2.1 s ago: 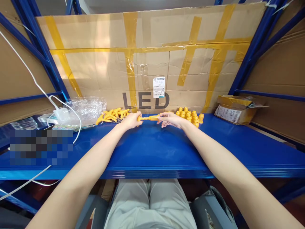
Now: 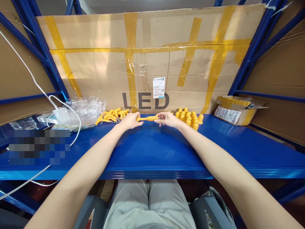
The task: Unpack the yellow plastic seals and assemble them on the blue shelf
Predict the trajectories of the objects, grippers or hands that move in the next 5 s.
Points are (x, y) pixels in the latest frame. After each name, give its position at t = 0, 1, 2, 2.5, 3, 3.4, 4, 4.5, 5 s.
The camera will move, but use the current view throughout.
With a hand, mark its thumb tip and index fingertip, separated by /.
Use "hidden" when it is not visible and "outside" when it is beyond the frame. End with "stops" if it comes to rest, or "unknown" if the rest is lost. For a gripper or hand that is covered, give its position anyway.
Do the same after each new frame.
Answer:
yellow T-handle with metal spiral: (141, 119) (141, 118) (141, 115) (158, 110) (159, 113) (164, 112) (160, 114) (156, 114) (156, 113)
yellow bell-shaped plastic sleeve: (153, 118) (152, 118) (154, 115) (164, 115) (163, 118) (163, 119) (163, 119) (160, 119) (160, 119)
left hand: (143, 123)/(139, 120) (144, 121)/(139, 117) (144, 119)/(142, 109) (138, 117)/(137, 108) (139, 117)/(139, 111) (140, 119)/(141, 113) stops
right hand: (152, 122)/(155, 119) (152, 116)/(156, 120) (156, 112)/(154, 115) (162, 116)/(162, 113) (160, 121)/(159, 116) (162, 120)/(161, 115) (165, 120)/(164, 118) (164, 118)/(162, 117) (161, 118)/(157, 119)

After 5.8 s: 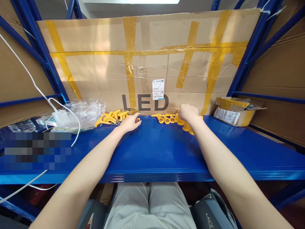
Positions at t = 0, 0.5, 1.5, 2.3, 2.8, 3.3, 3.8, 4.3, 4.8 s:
yellow T-handle with metal spiral: (135, 120) (134, 120) (135, 120) (137, 112) (141, 119) stops
yellow bell-shaped plastic sleeve: (186, 125) (176, 126) (154, 128) (155, 125) (155, 123) (156, 120) stops
left hand: (140, 121)/(141, 116) (130, 116)/(131, 116) (134, 120)/(133, 121) (141, 110)/(138, 113) (143, 116)/(143, 115) (142, 122)/(145, 108) (141, 122)/(143, 118) stops

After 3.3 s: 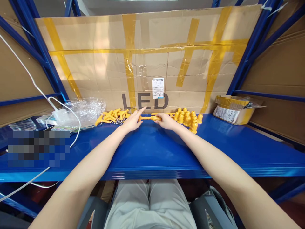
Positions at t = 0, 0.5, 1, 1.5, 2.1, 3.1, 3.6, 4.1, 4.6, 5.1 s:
left hand: (142, 121)/(145, 107) (141, 120)/(143, 117) stops
right hand: (155, 121)/(153, 117) (155, 121)/(153, 117) (156, 123)/(155, 117) (155, 117)/(157, 117) (156, 114)/(159, 122) (154, 119)/(154, 116) (154, 117)/(154, 116) (154, 117)/(154, 116) (154, 115)/(155, 118) (155, 114)/(155, 118)

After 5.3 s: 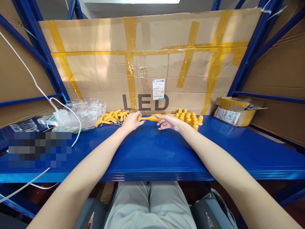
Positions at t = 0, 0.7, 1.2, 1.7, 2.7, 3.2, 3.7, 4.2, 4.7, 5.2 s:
yellow T-handle with metal spiral: (141, 118) (154, 111) (153, 115) (157, 114) stops
yellow bell-shaped plastic sleeve: (154, 119) (162, 116) (159, 119) (159, 120) (159, 120) (159, 120) hidden hidden hidden hidden
yellow T-handle with metal spiral: hidden hidden hidden hidden hidden (119, 114) (121, 116) (121, 107) (136, 112) (138, 112)
yellow bell-shaped plastic sleeve: (195, 126) (195, 126) (195, 126) (195, 126) (192, 129) (171, 124) (159, 124) stops
left hand: (144, 121)/(141, 117) (143, 120)/(144, 111) (143, 121)/(145, 112) (144, 122)/(146, 113) (140, 120)/(143, 113) (123, 120)/(126, 119) (128, 122)/(127, 121) (126, 107)/(124, 111) (141, 113)/(140, 111) (143, 113)/(142, 112)
right hand: (155, 115)/(156, 119) (159, 117)/(159, 113) (157, 123)/(154, 118) (157, 121)/(154, 115) (178, 122)/(185, 122) (168, 125)/(166, 122) (155, 127)/(156, 123) (154, 130)/(156, 126) stops

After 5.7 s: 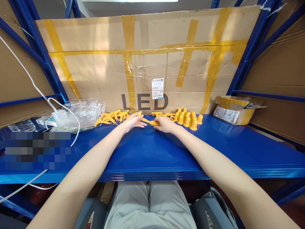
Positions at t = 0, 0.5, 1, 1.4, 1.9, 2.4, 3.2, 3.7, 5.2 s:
left hand: (145, 115)/(145, 113) (143, 122)/(142, 107) (142, 123)/(142, 123) (140, 122)/(141, 122) (140, 123)/(141, 121) (142, 123)/(139, 121) (142, 124)/(139, 122) (143, 124)/(139, 122) (145, 123)/(141, 121)
right hand: (154, 127)/(154, 125) (154, 125)/(152, 121) (153, 124)/(150, 118) (156, 123)/(154, 115) (155, 110)/(158, 124) (153, 121)/(155, 118) (153, 122)/(154, 118) (153, 121)/(155, 119) (155, 114)/(156, 122)

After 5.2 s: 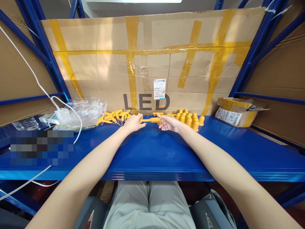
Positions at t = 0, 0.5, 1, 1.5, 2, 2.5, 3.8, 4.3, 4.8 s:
yellow T-handle with metal spiral: (143, 120) (147, 110) (152, 111) (151, 112) stops
yellow bell-shaped plastic sleeve: (155, 120) (159, 112) (155, 118) stops
yellow bell-shaped plastic sleeve: (195, 126) (195, 126) (195, 126) (195, 126) (195, 126) (188, 126) (161, 126) (157, 124) (156, 124)
yellow T-handle with metal spiral: hidden hidden hidden hidden hidden (109, 118) (112, 114) (131, 117) (134, 118)
left hand: (146, 123)/(142, 121) (142, 117)/(143, 106) (138, 118)/(138, 113) (140, 120)/(140, 114) (140, 120)/(141, 117) (140, 120)/(141, 118) (115, 109)/(116, 109) (136, 121)/(143, 122) (139, 123)/(145, 123)
right hand: (156, 114)/(158, 122) (156, 111)/(160, 110) (153, 119)/(151, 117) (150, 120)/(149, 116) (180, 113)/(183, 113) (184, 126)/(190, 125) (159, 130)/(161, 128) (159, 128)/(156, 124) (158, 127)/(156, 124)

